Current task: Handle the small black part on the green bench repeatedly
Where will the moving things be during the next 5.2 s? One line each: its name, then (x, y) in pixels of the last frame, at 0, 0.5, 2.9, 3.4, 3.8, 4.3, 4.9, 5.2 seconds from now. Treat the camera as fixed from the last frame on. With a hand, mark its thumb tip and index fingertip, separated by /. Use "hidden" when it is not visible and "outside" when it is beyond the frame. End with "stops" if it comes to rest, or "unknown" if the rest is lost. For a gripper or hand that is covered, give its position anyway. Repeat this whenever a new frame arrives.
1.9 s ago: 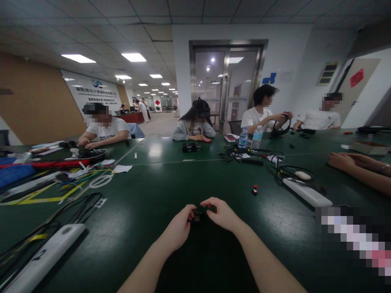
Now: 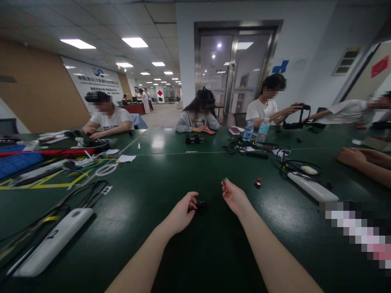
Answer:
small black plastic part: (201, 206) (200, 206) (127, 207) (128, 208) (127, 207) stops
tiny metallic piece: (225, 181) (212, 187) (122, 206) (122, 206) hidden hidden hidden hidden
left hand: (193, 212)/(198, 195) (193, 212)/(198, 195) (120, 210)/(120, 210) (121, 210)/(121, 209) (122, 209)/(122, 210) (121, 211)/(123, 211) (123, 209)/(121, 207) (123, 211)/(117, 201)
right hand: (226, 181)/(224, 180) (212, 189)/(212, 185) (210, 191)/(205, 194) stops

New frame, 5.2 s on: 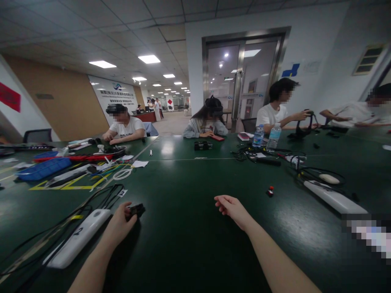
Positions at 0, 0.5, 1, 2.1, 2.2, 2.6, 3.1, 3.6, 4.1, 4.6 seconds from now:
small black plastic part: (138, 210) (137, 211) (160, 202) (212, 202) (212, 201) (211, 200) (210, 198) (211, 199) stops
tiny metallic piece: hidden hidden hidden hidden hidden hidden hidden (231, 184) (229, 185) (218, 189)
left hand: (137, 214)/(132, 204) (127, 219)/(131, 202) (151, 208)/(158, 192) (205, 204)/(207, 188) (205, 204)/(207, 188) (205, 203)/(206, 188) (205, 202)/(207, 203) (206, 203)/(209, 200) (206, 205)/(210, 199) (208, 195)/(210, 195)
right hand: (220, 198)/(215, 199) (220, 198)/(215, 199) (224, 194)/(218, 196) (213, 207)/(210, 197) (213, 206)/(209, 198) (212, 204)/(210, 200) (216, 195)/(215, 191) (231, 186)/(231, 184) (231, 185)/(230, 183) (219, 189)/(218, 187)

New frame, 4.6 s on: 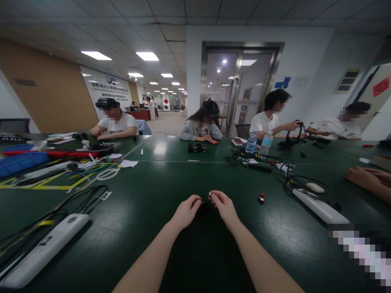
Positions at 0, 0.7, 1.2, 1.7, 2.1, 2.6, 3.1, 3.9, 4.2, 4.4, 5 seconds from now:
small black plastic part: (205, 205) (203, 205) (167, 203) (124, 206) stops
tiny metallic piece: (210, 195) (203, 201) hidden hidden hidden hidden hidden hidden hidden hidden hidden
left hand: (200, 201)/(202, 200) (202, 203)/(204, 204) (160, 201)/(161, 202) (117, 206)/(117, 208) (121, 208)/(120, 209) (118, 208)/(118, 210) (119, 207)/(118, 210) stops
right hand: (211, 195)/(210, 193) (207, 201)/(205, 195) (221, 193)/(216, 192) stops

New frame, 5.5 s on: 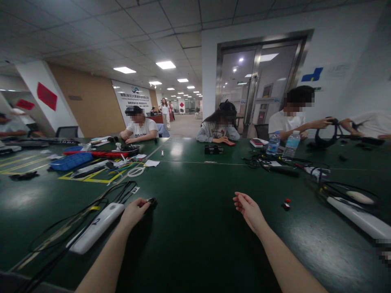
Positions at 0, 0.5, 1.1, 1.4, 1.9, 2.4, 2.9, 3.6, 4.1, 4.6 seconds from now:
small black plastic part: (152, 202) (153, 202) (153, 201) (153, 201) (153, 202) (153, 201) (154, 201) (151, 198) (225, 207) (226, 206)
left hand: (150, 202)/(148, 205) (150, 203)/(148, 203) (149, 203)/(148, 203) (149, 203)/(148, 205) (150, 204)/(149, 206) (147, 209)/(149, 201) (147, 205)/(152, 200) (148, 201)/(150, 198) (217, 210)/(222, 208) (217, 212)/(221, 203)
right hand: (239, 195)/(235, 194) (239, 196)/(235, 194) (239, 196)/(235, 194) (239, 196)/(235, 194) (239, 197)/(235, 194) (238, 196)/(235, 194) (239, 197)/(236, 194) (240, 196)/(236, 193) (240, 197)/(237, 194) (236, 205)/(231, 197)

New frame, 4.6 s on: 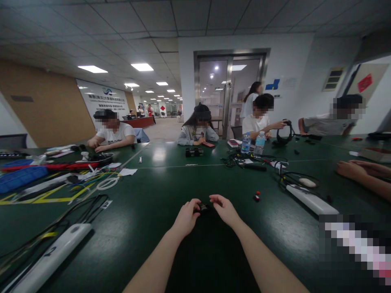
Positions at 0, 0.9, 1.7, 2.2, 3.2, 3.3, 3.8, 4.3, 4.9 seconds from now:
small black plastic part: (205, 207) (204, 210) (204, 209) (203, 208) (204, 208) (204, 208) (204, 209) (207, 208) (142, 209)
tiny metallic piece: hidden hidden (216, 193) (228, 190) (218, 193) (214, 195) (203, 204) (204, 205) (139, 206)
left hand: (197, 214)/(201, 204) (196, 212)/(198, 204) (198, 215)/(199, 202) (198, 216)/(200, 202) (196, 210)/(199, 201) (196, 210)/(199, 202) (202, 208)/(204, 201) (202, 207)/(204, 206) (138, 210)/(138, 207)
right hand: (214, 204)/(210, 197) (208, 212)/(202, 206) (216, 196)/(215, 192) (229, 190)/(228, 189) (220, 195)/(220, 190) (215, 197)/(215, 192) (205, 207)/(203, 203) (212, 198)/(208, 198) (214, 200)/(210, 198)

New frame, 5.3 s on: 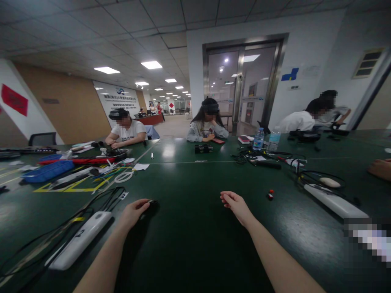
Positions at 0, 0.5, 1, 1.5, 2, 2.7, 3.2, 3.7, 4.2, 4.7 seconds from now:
small black plastic part: (153, 203) (153, 203) (154, 204) (154, 204) (154, 204) (154, 204) (153, 205) (161, 200) (212, 202) (215, 205)
left hand: (151, 203)/(150, 202) (150, 204)/(149, 204) (151, 206)/(150, 205) (150, 204)/(149, 206) (151, 203)/(149, 206) (153, 203)/(150, 205) (147, 210)/(147, 202) (154, 203)/(156, 194) (205, 206)/(207, 198) (207, 209)/(210, 200)
right hand: (225, 196)/(221, 193) (224, 196)/(221, 193) (224, 196)/(221, 194) (224, 196)/(221, 194) (224, 196)/(220, 194) (224, 196)/(220, 194) (224, 196)/(220, 194) (225, 196)/(221, 194) (226, 201)/(221, 191) (217, 210)/(212, 201)

